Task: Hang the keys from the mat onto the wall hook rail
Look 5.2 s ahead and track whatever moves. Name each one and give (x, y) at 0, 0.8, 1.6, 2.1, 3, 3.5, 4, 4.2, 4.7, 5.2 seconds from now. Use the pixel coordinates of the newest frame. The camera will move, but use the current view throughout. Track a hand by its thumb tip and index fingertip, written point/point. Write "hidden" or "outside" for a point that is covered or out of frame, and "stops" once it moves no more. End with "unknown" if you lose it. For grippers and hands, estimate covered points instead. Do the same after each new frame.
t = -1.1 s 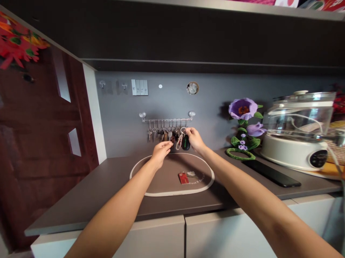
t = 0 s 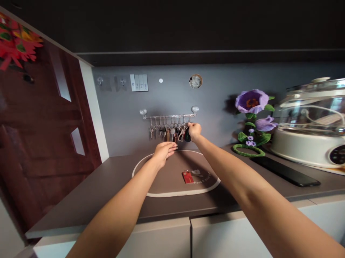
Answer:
key with red tag: (188, 177) (188, 177) (188, 177) (186, 173) (181, 161) (185, 159) (191, 149) (194, 138) (193, 128) (194, 130)
left hand: (175, 143)/(175, 144) (181, 149)/(180, 148) (185, 173)/(187, 171) (185, 168)/(184, 167) (184, 153)/(182, 153) (184, 151)/(183, 150) (184, 152)/(183, 151) (184, 161)/(182, 163) (184, 166)/(180, 168) (184, 167)/(180, 168)
right hand: (189, 123)/(187, 126) (191, 130)/(191, 129) (190, 159)/(189, 162) (189, 160)/(187, 162) (186, 154)/(185, 155) (187, 153)/(187, 153) (192, 143)/(192, 145) (195, 131)/(195, 133) (193, 123)/(192, 123) (192, 127)/(192, 128)

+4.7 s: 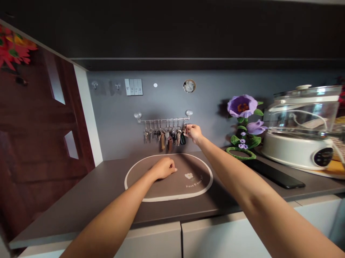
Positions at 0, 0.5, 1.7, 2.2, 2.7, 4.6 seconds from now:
black car key fob with keyring: (182, 138) (182, 138) (182, 138) (182, 138) (182, 138) (174, 161)
key with red tag: (187, 131) (187, 133) (184, 133) (184, 133) (182, 134) (177, 150)
keys with tan strap: (163, 141) (163, 141) (163, 141) (163, 141) (163, 141) (153, 170)
keys with reddish-brown leather fob: (170, 143) (170, 143) (170, 143) (170, 143) (170, 143) (169, 170)
left hand: (177, 169)/(174, 172) (177, 170)/(174, 172) (154, 189)/(137, 155) (150, 150)/(138, 138) (152, 126)/(155, 131) unknown
right hand: (187, 127)/(186, 127) (186, 131)/(186, 131) (179, 178)/(192, 147) (184, 142)/(188, 135) (182, 127)/(178, 131) (172, 153)/(171, 154)

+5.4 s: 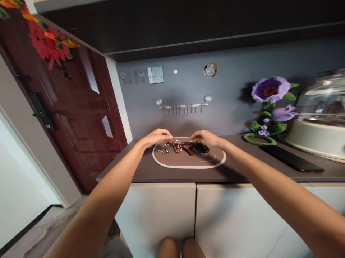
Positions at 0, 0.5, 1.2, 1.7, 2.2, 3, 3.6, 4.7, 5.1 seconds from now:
small silver key bunch: (164, 150) (164, 150) (164, 150) (164, 150) (164, 150) (166, 150) (162, 145) (163, 136) (166, 135)
left hand: (172, 138)/(171, 139) (163, 135)/(162, 151) (166, 130)/(164, 135) (166, 139)/(166, 139) (165, 147)/(169, 147) (165, 148)/(165, 149) (162, 136)/(162, 138) (161, 130)/(160, 132) (161, 130)/(160, 131)
right hand: (194, 140)/(191, 140) (200, 133)/(201, 149) (177, 133)/(178, 139) (168, 140)/(168, 140) (172, 143)/(171, 144) (172, 143)/(170, 144) (171, 141)/(169, 141) (167, 137)/(167, 138) (169, 132)/(168, 134)

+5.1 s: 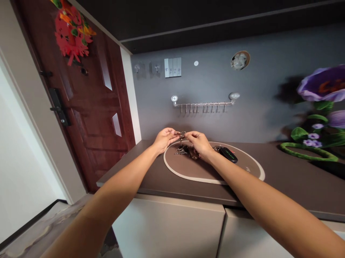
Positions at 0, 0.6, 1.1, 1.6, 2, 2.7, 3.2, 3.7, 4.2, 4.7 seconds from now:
small silver key bunch: (182, 136) (186, 133) (183, 119) (180, 117) (180, 121) stops
left hand: (176, 130)/(174, 132) (184, 145)/(183, 144) (178, 146)/(179, 148) (179, 146)/(179, 148) (178, 144)/(178, 147) (178, 144)/(179, 146) (177, 144)/(180, 142) (179, 145)/(180, 146) (179, 142)/(181, 144) (180, 139)/(181, 140)
right hand: (186, 134)/(185, 136) (188, 128)/(189, 131) (187, 111)/(186, 113) (184, 111)/(181, 112) (184, 113)/(182, 115) (184, 121)/(184, 117) (189, 141)/(187, 139) (188, 144)/(185, 144) (187, 146)/(184, 146) (185, 142)/(182, 142)

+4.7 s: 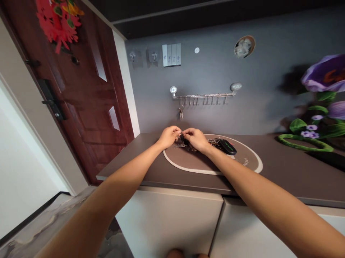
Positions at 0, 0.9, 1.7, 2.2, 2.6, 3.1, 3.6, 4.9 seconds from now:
black-headed key on ring: (180, 138) (182, 133) (187, 120) (186, 109) stops
left hand: (180, 131)/(181, 133) (180, 129)/(182, 130) (179, 134)/(182, 137) (180, 135)/(182, 138) (180, 135)/(182, 138) (180, 134)/(182, 138) (179, 135)/(181, 138) (186, 144)/(186, 145)

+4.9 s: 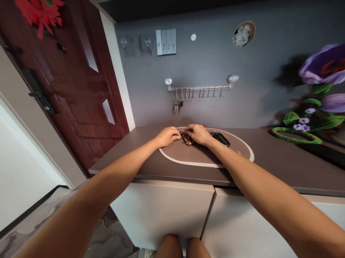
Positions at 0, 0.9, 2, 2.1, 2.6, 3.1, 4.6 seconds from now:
metal key on small ring: (182, 136) (179, 130) (181, 131) (181, 130) (186, 118) (188, 101) (188, 106)
left hand: (181, 137)/(181, 139) (178, 125)/(176, 126) (180, 125)/(180, 126) (181, 125)/(180, 126) (177, 128)/(179, 131) (179, 130)/(180, 134) (176, 129)/(177, 131)
right hand: (187, 132)/(184, 131) (182, 129)/(180, 126) (182, 126)/(183, 127) (183, 126)/(184, 127) (188, 114)/(189, 115) (190, 96)/(190, 97) (190, 103)/(190, 100)

